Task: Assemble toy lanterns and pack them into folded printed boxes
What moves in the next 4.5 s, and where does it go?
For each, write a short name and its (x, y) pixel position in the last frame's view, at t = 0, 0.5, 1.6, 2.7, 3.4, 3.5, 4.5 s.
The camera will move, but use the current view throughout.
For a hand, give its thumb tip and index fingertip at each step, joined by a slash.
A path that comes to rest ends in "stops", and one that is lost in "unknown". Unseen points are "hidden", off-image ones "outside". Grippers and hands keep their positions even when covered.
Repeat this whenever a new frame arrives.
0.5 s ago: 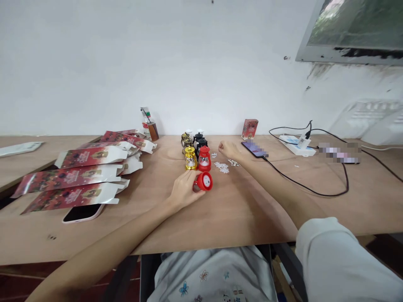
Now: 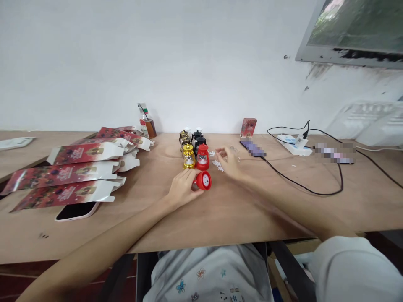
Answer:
red toy lantern: (200, 180) (201, 182) (201, 189) (201, 184) (201, 187) stops
white battery cover: (206, 180) (207, 182) (208, 190) (218, 172) hidden hidden hidden
left hand: (202, 186)/(202, 174) (205, 188)/(202, 178) (207, 193)/(204, 183) (206, 188)/(203, 179) (208, 191)/(204, 181) stops
right hand: (218, 154)/(216, 152) (214, 181)/(208, 181) (208, 189)/(210, 189) (218, 173)/(219, 174) (207, 189)/(209, 191) stops

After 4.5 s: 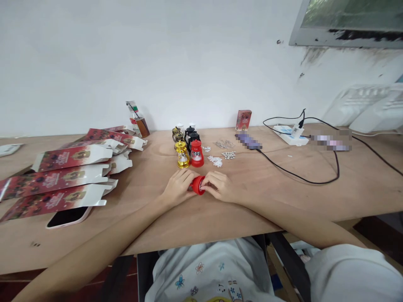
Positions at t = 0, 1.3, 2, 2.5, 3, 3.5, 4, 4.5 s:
silver button battery: hidden (210, 196) (217, 206) (213, 200) (210, 194) (209, 196) hidden hidden
left hand: (203, 189)/(199, 179) (199, 183)/(194, 174) (198, 183)/(194, 175) (198, 183)/(195, 175) (198, 182)/(196, 173) (197, 180)/(201, 179) (199, 183)/(203, 183) (199, 184)/(203, 183)
right hand: (201, 187)/(204, 188) (208, 176)/(213, 177) (218, 213)/(214, 205) (216, 208)/(217, 206) (206, 189)/(204, 197) (203, 191)/(199, 197) (233, 150)/(238, 155) (239, 142)/(233, 146)

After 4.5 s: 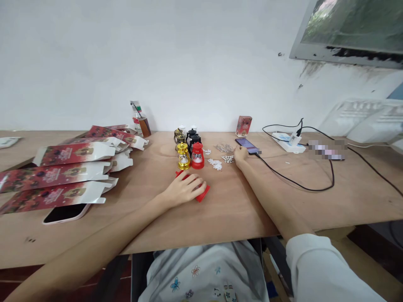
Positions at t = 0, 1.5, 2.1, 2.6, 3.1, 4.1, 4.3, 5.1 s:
red toy lantern: (194, 186) (195, 188) (185, 166) (181, 164) (183, 161) stops
left hand: (199, 186)/(204, 185) (202, 190)/(207, 188) (202, 176)/(199, 178) (196, 180)/(201, 175) (194, 181)/(198, 177) (218, 202)/(221, 184) stops
right hand: (239, 147)/(233, 151) (222, 157)/(222, 158) (228, 159)/(228, 160) (228, 159)/(228, 160) (228, 158)/(227, 158) (243, 131)/(248, 123) (241, 131)/(246, 118) (240, 131)/(244, 119)

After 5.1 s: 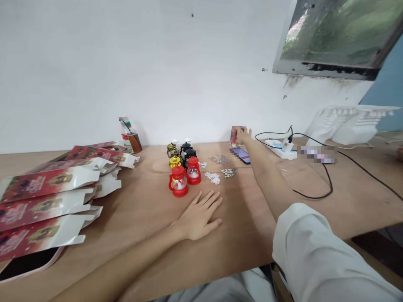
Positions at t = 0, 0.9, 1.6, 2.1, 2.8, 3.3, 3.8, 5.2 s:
red printed box: (238, 136) hidden (203, 201) (204, 201) (200, 200) (201, 200) (201, 202) (205, 216)
left hand: (222, 222)/(224, 199) (217, 214)/(220, 205) (195, 213)/(189, 193) (193, 211)/(190, 191) (186, 200)/(190, 194) (188, 201)/(190, 193) (190, 205)/(189, 190) (194, 243)/(189, 213)

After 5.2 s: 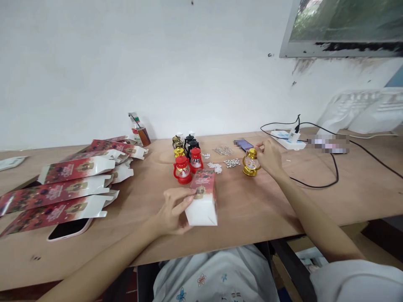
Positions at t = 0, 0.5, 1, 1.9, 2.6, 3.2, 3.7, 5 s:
red printed box: (202, 198) (184, 184) (184, 185) (187, 190) (188, 191) (190, 209) (185, 215) hidden
left hand: (193, 221)/(190, 197) (195, 201)/(201, 199) (199, 199)/(203, 191) (199, 198)/(199, 176) (195, 192)/(197, 176) (199, 212)/(203, 208) (187, 217)/(189, 214) unknown
right hand: (256, 147)/(256, 149) (253, 147)/(256, 142) (210, 205)/(214, 181) (216, 194)/(215, 194) (220, 192)/(212, 191) (214, 210)/(205, 207) (212, 213)/(202, 211) (237, 162)/(236, 152)

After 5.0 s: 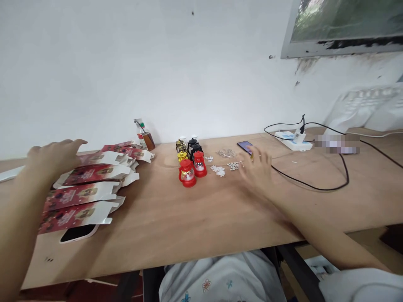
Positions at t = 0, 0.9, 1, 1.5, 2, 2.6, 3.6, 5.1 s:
gold toy lantern: hidden (217, 191) (215, 191) (208, 184) (209, 188) (212, 190) (213, 196) (200, 188)
right hand: (241, 165)/(239, 155) (217, 197)/(223, 174) (217, 199)/(221, 176) (223, 191)/(224, 196) (226, 175)/(223, 174) (223, 184)/(222, 181) (225, 187)/(229, 185) (217, 160)/(215, 159)

